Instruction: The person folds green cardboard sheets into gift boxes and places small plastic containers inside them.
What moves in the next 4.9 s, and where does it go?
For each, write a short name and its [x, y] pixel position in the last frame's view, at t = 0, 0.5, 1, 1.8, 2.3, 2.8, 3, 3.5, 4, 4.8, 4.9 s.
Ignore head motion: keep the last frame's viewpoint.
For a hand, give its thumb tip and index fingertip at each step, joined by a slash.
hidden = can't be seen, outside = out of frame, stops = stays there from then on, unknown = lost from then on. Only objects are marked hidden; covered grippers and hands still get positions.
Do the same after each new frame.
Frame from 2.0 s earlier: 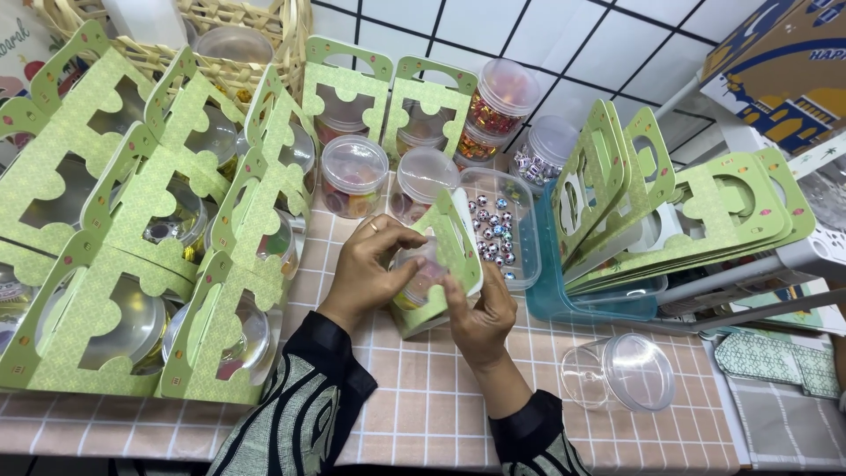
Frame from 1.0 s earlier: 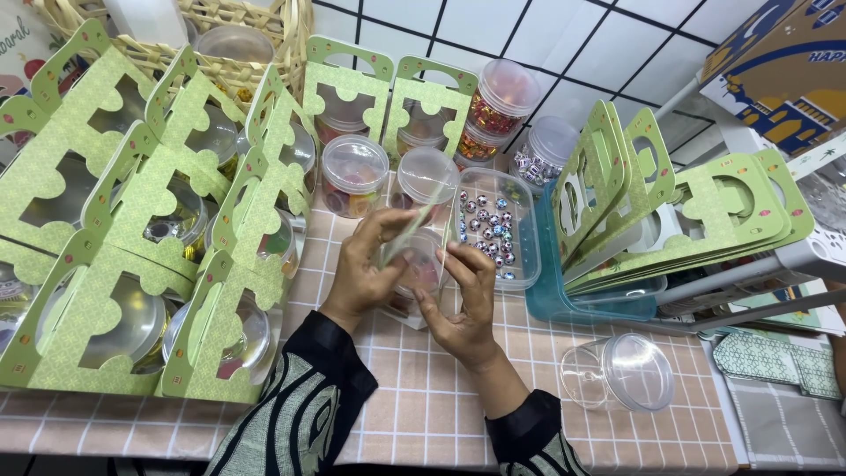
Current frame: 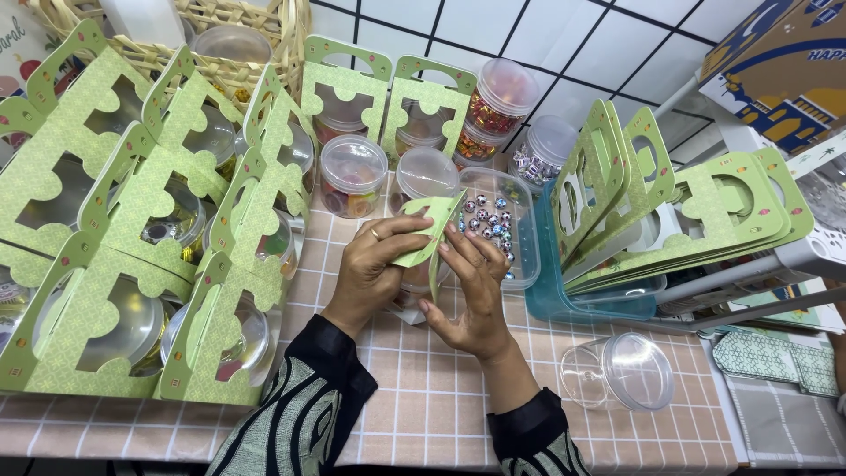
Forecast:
left hand: [416, 242]/[434, 246] [410, 246]/[421, 246] [414, 253]/[425, 251] [422, 253]/[428, 250] [428, 252]/[431, 252] [428, 252]/[434, 251] [427, 254]/[433, 253] [428, 255]/[434, 254] stops
right hand: [416, 302]/[437, 245] [427, 301]/[435, 252] [432, 302]/[437, 253] [431, 293]/[441, 244] [429, 291]/[442, 241] [426, 291]/[440, 243] [425, 290]/[440, 242] [428, 293]/[463, 246] [425, 294]/[454, 259] [426, 293]/[443, 249] [426, 293]/[442, 250]

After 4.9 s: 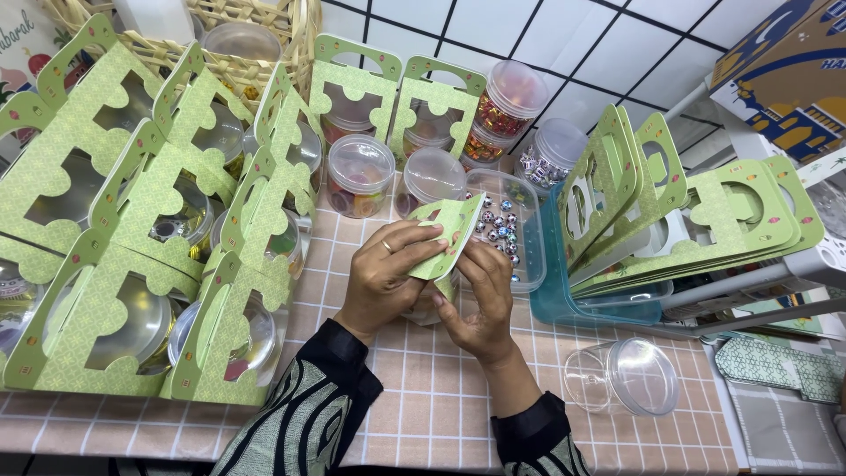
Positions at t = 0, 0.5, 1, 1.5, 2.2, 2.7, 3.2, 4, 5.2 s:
green cardboard gift box: [439, 257] [438, 256] [437, 257] [435, 259] [442, 290] [434, 274] [431, 278] [435, 282] [440, 308]
clear plastic jar with pink and orange sweets: [426, 299] [426, 298] [426, 298] [426, 296] [440, 300] [421, 292] [419, 295] [423, 297] [433, 321]
left hand: [443, 257]/[448, 248] [446, 258]/[450, 247] [438, 256]/[437, 251] [439, 258]/[442, 247] [406, 262]/[428, 245] [415, 231]/[406, 216] [411, 232]/[398, 232] [420, 245]/[414, 244] [386, 235]/[378, 181]
right hand: [434, 295]/[451, 252] [436, 295]/[452, 253] [435, 298]/[454, 251] [472, 277]/[482, 233] [492, 265]/[489, 263] [474, 268]/[481, 242] [476, 276]/[480, 275] [462, 270]/[460, 264] [493, 296]/[500, 297]

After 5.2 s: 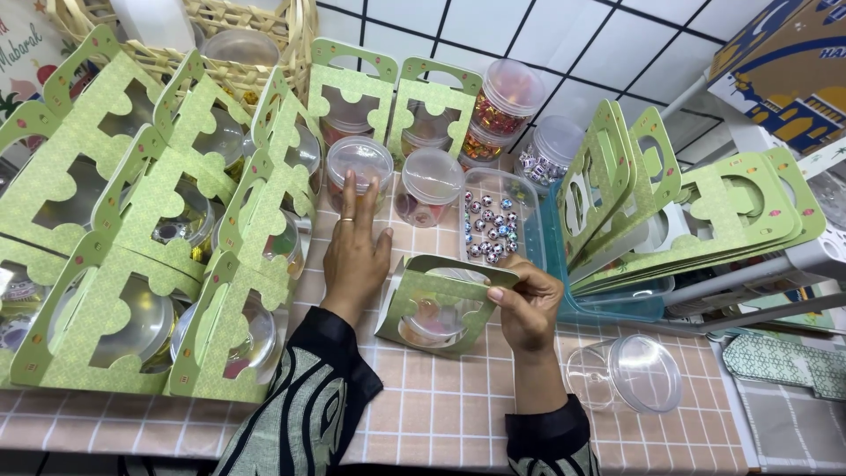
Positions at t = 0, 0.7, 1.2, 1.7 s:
clear lidded jar with multicolored sweets: [357, 176] [355, 175] [371, 188] [388, 206]
left hand: [385, 234]/[376, 181] [391, 214]/[358, 173] [399, 209]/[369, 202] [406, 233]/[343, 194]
right hand: [490, 293]/[498, 294] [490, 295]/[504, 301] [495, 295]/[506, 302] [541, 259]/[512, 258]

